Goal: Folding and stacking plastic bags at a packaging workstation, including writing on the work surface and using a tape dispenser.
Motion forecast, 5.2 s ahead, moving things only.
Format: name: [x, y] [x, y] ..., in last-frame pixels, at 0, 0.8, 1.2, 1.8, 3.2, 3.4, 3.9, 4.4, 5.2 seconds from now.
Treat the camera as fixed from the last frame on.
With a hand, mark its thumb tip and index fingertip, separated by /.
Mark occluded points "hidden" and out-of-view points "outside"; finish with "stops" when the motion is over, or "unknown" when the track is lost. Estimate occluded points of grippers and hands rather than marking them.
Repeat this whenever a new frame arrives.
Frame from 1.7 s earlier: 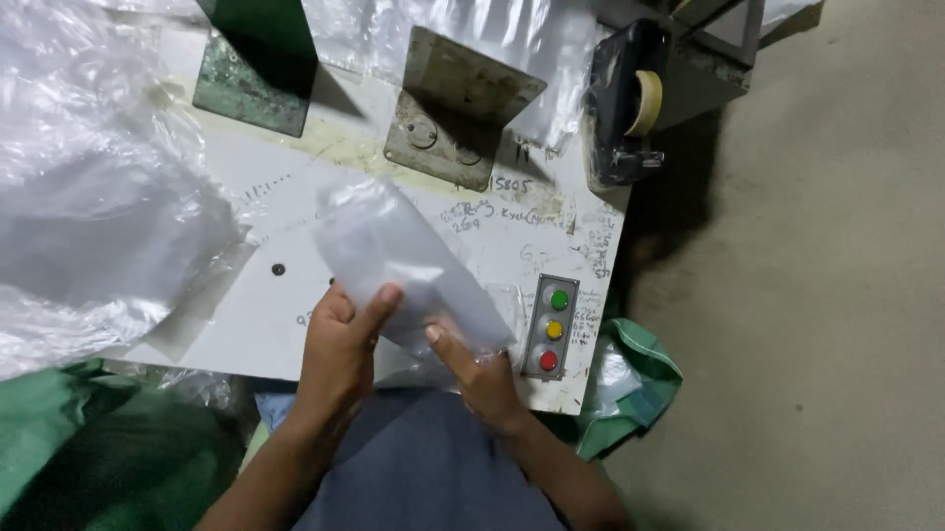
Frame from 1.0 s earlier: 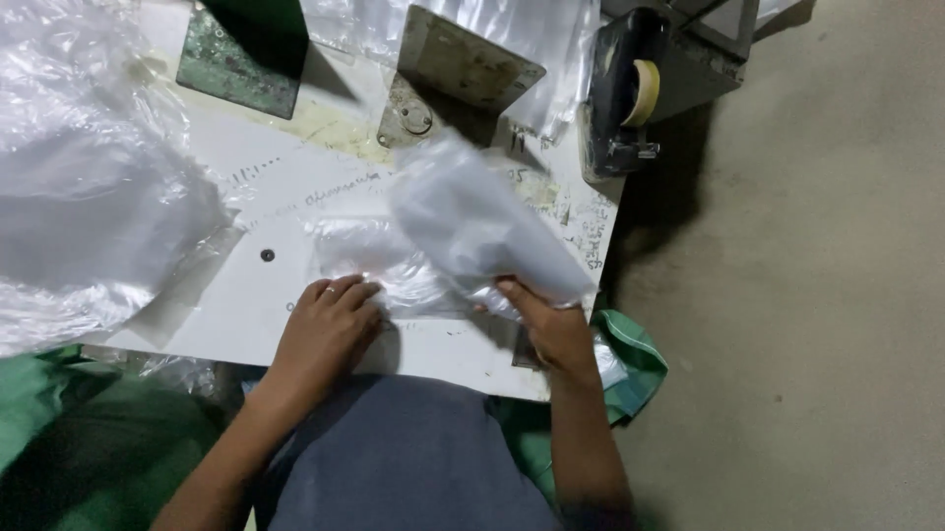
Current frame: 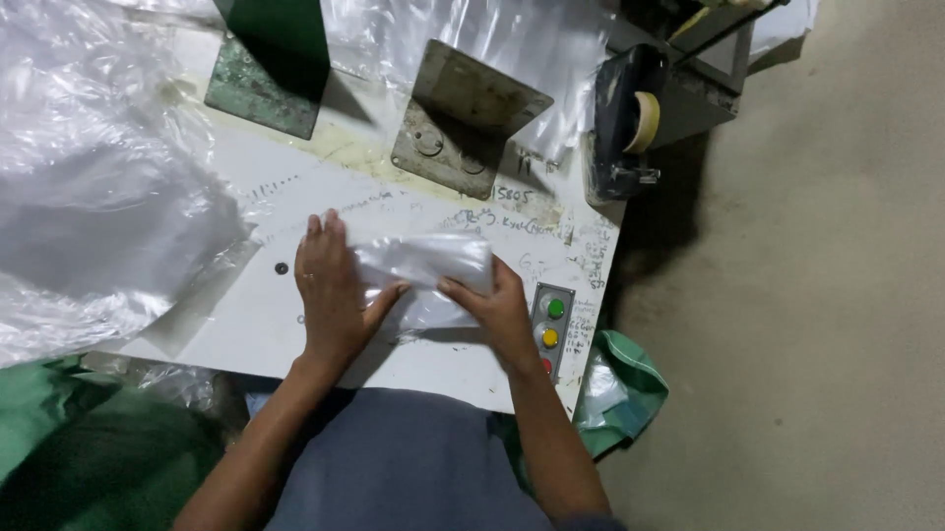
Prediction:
stack of clear plastic bags: [416, 280] [464, 299] [435, 322] [428, 315] [430, 287] [421, 305] [387, 298] [419, 341] [428, 342]
clear plastic packing bag: hidden [116, 195] [146, 219] [348, 273] [431, 280] [422, 297] [387, 291] [419, 341] [428, 342]
left hand: [408, 291]/[346, 224] [173, 245]/[160, 250] [245, 268]/[230, 284] [367, 254]/[372, 262] [443, 311]/[427, 271] [433, 287]/[442, 254] [379, 266]/[381, 244] [403, 295]/[401, 287] [425, 311]/[410, 309]
right hand: [433, 292]/[456, 268] [490, 315]/[493, 311] [489, 351]/[473, 314] [443, 336]/[450, 312] [483, 261]/[495, 231] [450, 301]/[483, 255] [374, 341]/[375, 299] [426, 301]/[432, 282] [508, 269]/[513, 255]

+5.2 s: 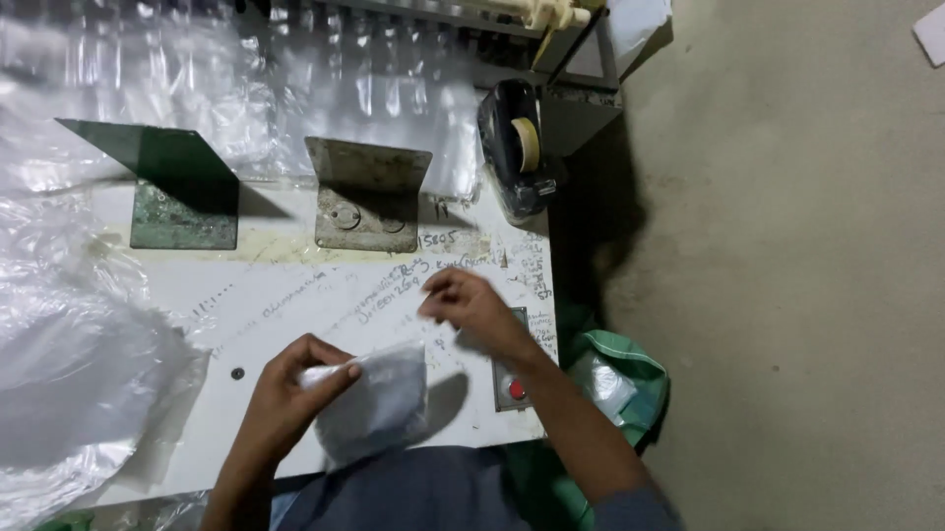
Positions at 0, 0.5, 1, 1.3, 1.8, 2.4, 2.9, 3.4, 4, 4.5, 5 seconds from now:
stack of clear plastic bags: [369, 398] [359, 350] [379, 339] [442, 373] [671, 374] hidden hidden hidden hidden hidden hidden
clear plastic packing bag: [369, 398] [359, 350] [379, 339] [442, 373] [671, 374] hidden hidden hidden hidden hidden hidden
left hand: [358, 370]/[345, 372] [385, 399]/[379, 411] [422, 383]/[419, 387] [431, 369]/[413, 376] [397, 348]/[395, 345] [365, 329]/[361, 317] [350, 331]/[342, 304] [348, 325]/[341, 303] [350, 326]/[341, 302] [339, 319]/[335, 300] outside/[92, 188]
right hand: [429, 308]/[431, 293] [548, 186]/[557, 209] [454, 336]/[459, 357] [453, 364]/[463, 332] [649, 395]/[665, 384] [565, 293]/[567, 282] [356, 349]/[351, 340] [351, 345]/[345, 338] [355, 346]/[348, 337] [358, 347]/[354, 336] [492, 160]/[482, 168]

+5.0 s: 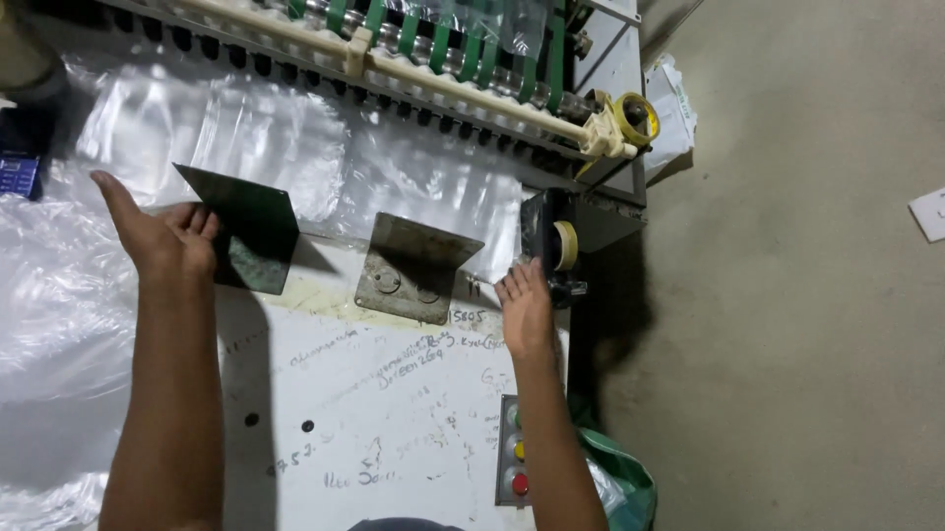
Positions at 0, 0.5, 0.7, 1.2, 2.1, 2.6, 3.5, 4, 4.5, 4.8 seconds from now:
stack of clear plastic bags: [214, 136] [227, 130] [123, 101] [357, 448] [339, 436] [324, 431] [340, 421] stops
stack of clear plastic bags: [440, 192] [437, 187] [519, 239] [501, 395] [491, 405] [499, 412] stops
long clear plastic sheet: hidden hidden hidden hidden hidden hidden [266, 389] [82, 422] [293, 433] hidden
left hand: [100, 180]/[167, 222] [152, 117]/[168, 140] [97, 137]/[104, 145] [314, 425]/[309, 424] [255, 362]/[250, 367] [238, 362]/[253, 338] [246, 363]/[239, 360] outside [179, 377]/[173, 375] [235, 379]/[201, 368]
right hand: [536, 262]/[520, 262] [478, 218]/[479, 216] [513, 308]/[540, 296] [527, 476]/[579, 470] [527, 447]/[519, 434] [322, 414]/[336, 422] [311, 424]/[321, 402] [288, 456]/[282, 420] [412, 489]/[411, 469] [441, 468]/[455, 438]

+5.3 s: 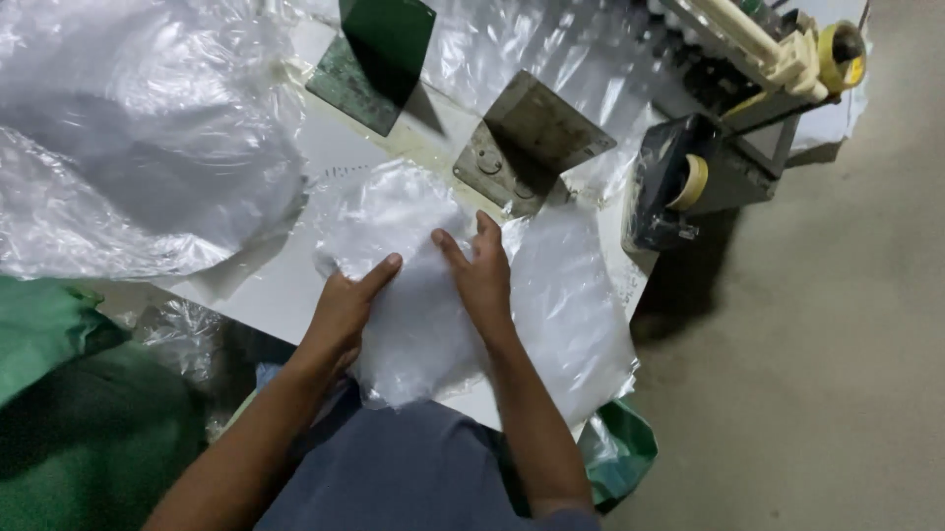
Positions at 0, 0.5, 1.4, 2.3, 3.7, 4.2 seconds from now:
stack of clear plastic bags: [402, 280] [430, 377] [492, 263] [504, 308] [435, 316] [422, 332]
left hand: [407, 246]/[395, 272] [390, 427]/[392, 416] [428, 293]/[405, 257] [317, 249]/[300, 245] [428, 294]/[437, 286] [443, 354]/[438, 283]
right hand: [437, 233]/[482, 215] [494, 405]/[485, 371] [496, 303]/[494, 280] [489, 314]/[508, 283] [468, 318]/[457, 289] [458, 357]/[459, 319]

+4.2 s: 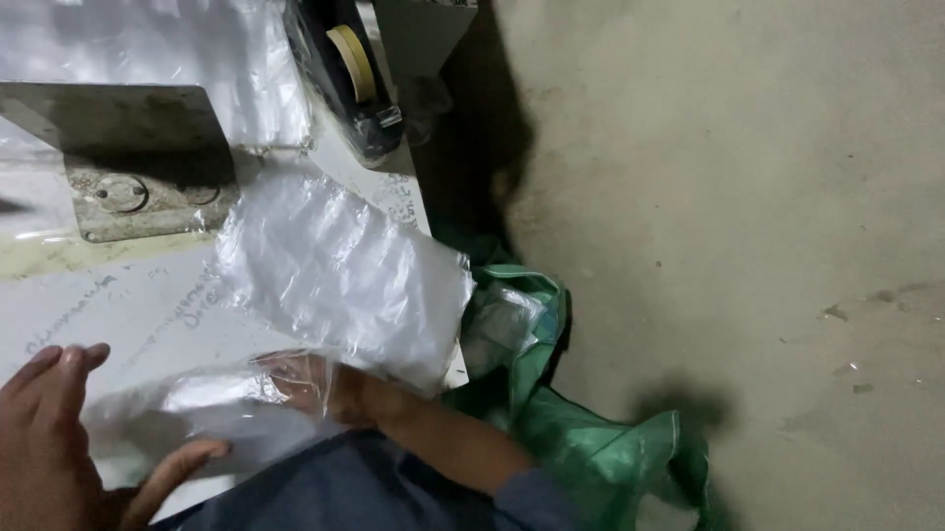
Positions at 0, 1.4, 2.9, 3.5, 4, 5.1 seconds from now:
stack of clear plastic bags: [214, 413] [41, 356] [27, 345] [21, 323] [187, 409] [264, 327]
stack of clear plastic bags: [347, 273] [260, 458] hidden hidden hidden hidden
left hand: [216, 443]/[150, 379] [225, 495]/[251, 505] [52, 345]/outside [55, 319]/outside [107, 461]/[91, 430] outside
right hand: [273, 403]/[251, 364] [367, 369]/[353, 334] [102, 317]/[84, 268] outside/[78, 251] [247, 384]/[246, 329] [332, 341]/[337, 330]

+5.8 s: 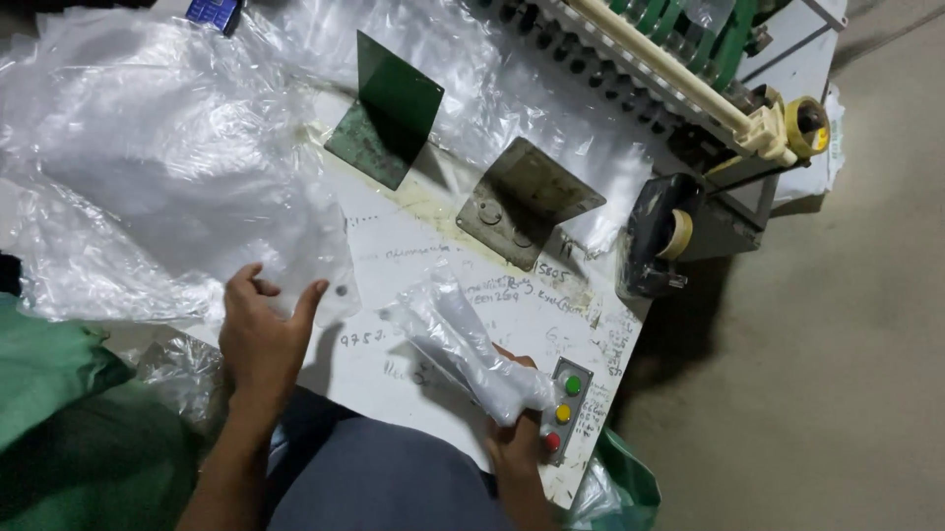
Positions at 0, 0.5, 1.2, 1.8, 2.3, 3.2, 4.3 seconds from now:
stack of clear plastic bags: [472, 347] [396, 380] [514, 366] [463, 345] [491, 318] [449, 368] [467, 385]
clear plastic packing bag: [273, 236] [323, 308] [375, 338] [450, 314] [490, 311] [452, 362] [468, 383]
left hand: [315, 282]/[268, 277] [398, 347]/[402, 342] [441, 309]/[447, 317] [507, 374]/[502, 368] [540, 422]/[533, 415] [450, 336]/[456, 312] [456, 338]/[451, 330]
right hand: [529, 398]/[508, 399] [435, 388]/[423, 346] [488, 413]/[492, 395] [485, 387]/[481, 382] [503, 371]/[482, 354] [445, 384]/[470, 334] [482, 343]/[487, 310]

